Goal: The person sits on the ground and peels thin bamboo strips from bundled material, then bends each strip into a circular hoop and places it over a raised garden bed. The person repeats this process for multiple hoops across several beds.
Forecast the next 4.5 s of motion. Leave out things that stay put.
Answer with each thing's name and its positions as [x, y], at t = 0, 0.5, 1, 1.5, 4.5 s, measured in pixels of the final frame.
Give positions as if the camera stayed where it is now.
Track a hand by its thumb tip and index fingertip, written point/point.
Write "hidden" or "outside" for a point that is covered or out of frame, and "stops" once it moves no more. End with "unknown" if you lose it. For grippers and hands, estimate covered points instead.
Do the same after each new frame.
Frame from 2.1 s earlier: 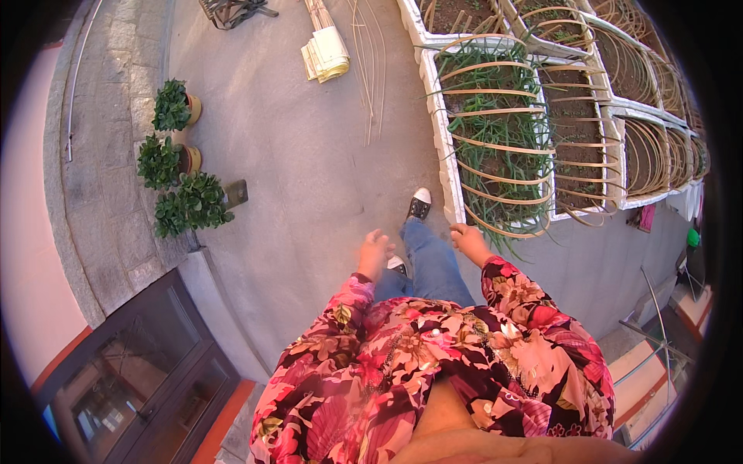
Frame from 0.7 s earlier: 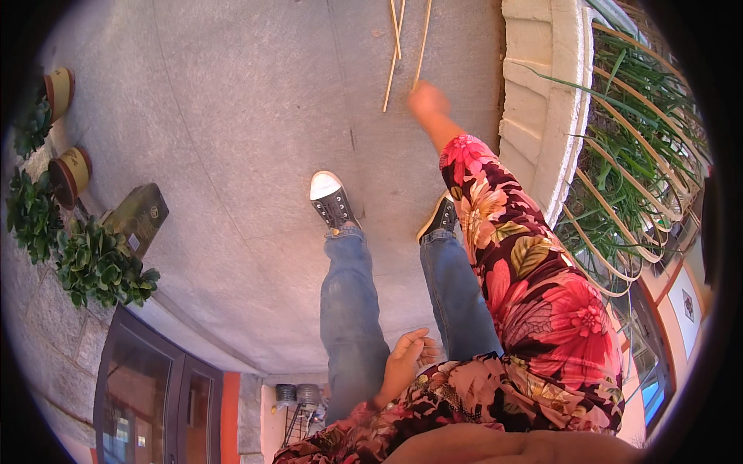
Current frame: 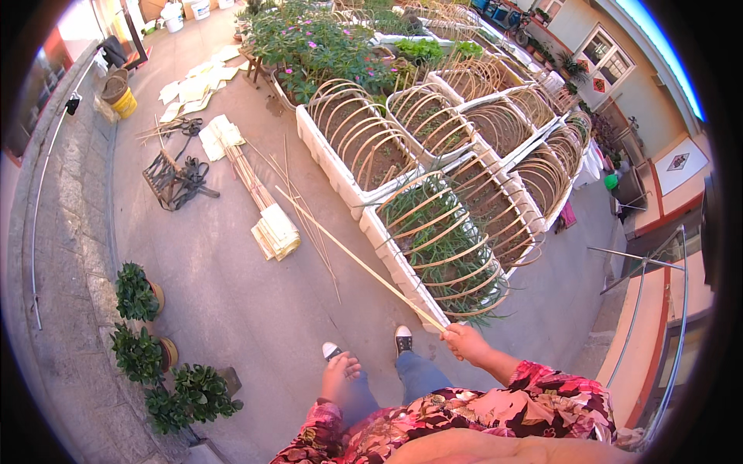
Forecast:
thin bamboo strip: [354, 258] [432, 463] [371, 428] [313, 463] outside
left hand: [343, 358]/[348, 354] [330, 424]/[343, 397] outside outside outside
right hand: [444, 335]/[441, 341] [507, 421]/[499, 418] unknown

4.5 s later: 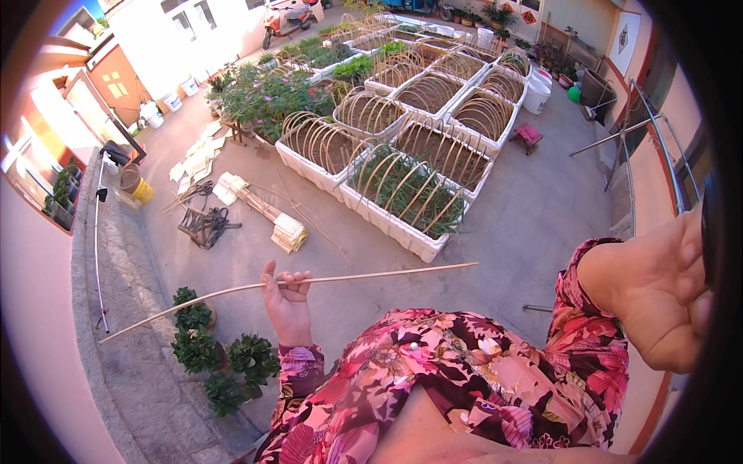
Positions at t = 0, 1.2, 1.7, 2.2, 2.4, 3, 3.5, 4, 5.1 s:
thin bamboo strip: [306, 281] [436, 252] [499, 249] [516, 201] [514, 175] [499, 151] [504, 164] [508, 180] [469, 193]
left hand: [264, 278]/[273, 262] [293, 275]/[299, 270] [339, 267]/[333, 265] [383, 232]/[379, 234] [396, 216]/[392, 219] [397, 204]/[378, 211] [439, 248]/[433, 252] [451, 240]/[451, 241] [435, 231]/[435, 233]

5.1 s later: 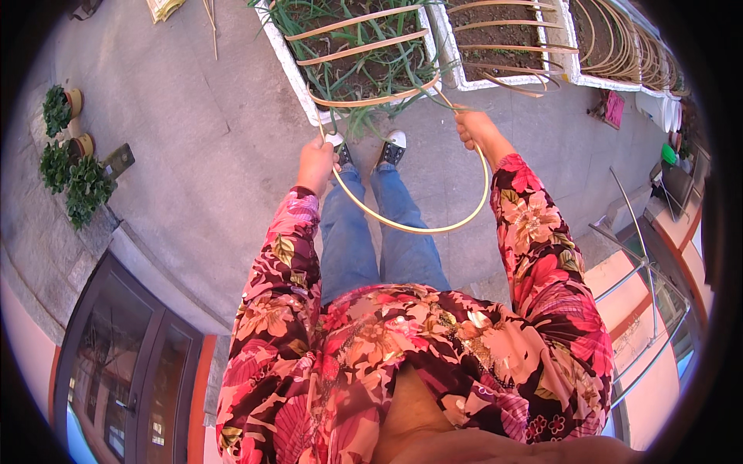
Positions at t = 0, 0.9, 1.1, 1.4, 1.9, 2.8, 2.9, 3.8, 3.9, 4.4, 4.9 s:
thin bamboo strip: [423, 231] [409, 184] [414, 175] [426, 181] [405, 151] [399, 242] stops
left hand: [332, 143]/[337, 139] [329, 134]/[335, 135] [332, 123]/[338, 131] [361, 153]/[355, 151] [356, 139]/[355, 139] [262, 285]/[246, 262] [261, 286]/[245, 262] outside/[459, 442] outside/[421, 462] outside outside
right hand: [456, 118]/[451, 107] [450, 98]/[455, 106] [461, 95]/[456, 102] [478, 136]/[475, 136] [455, 119]/[449, 115] [522, 286]/[520, 279] [521, 282]/[519, 274] [439, 413]/[451, 404] [480, 326]/[490, 306] [400, 401]/[413, 381] [396, 430]/[406, 415]

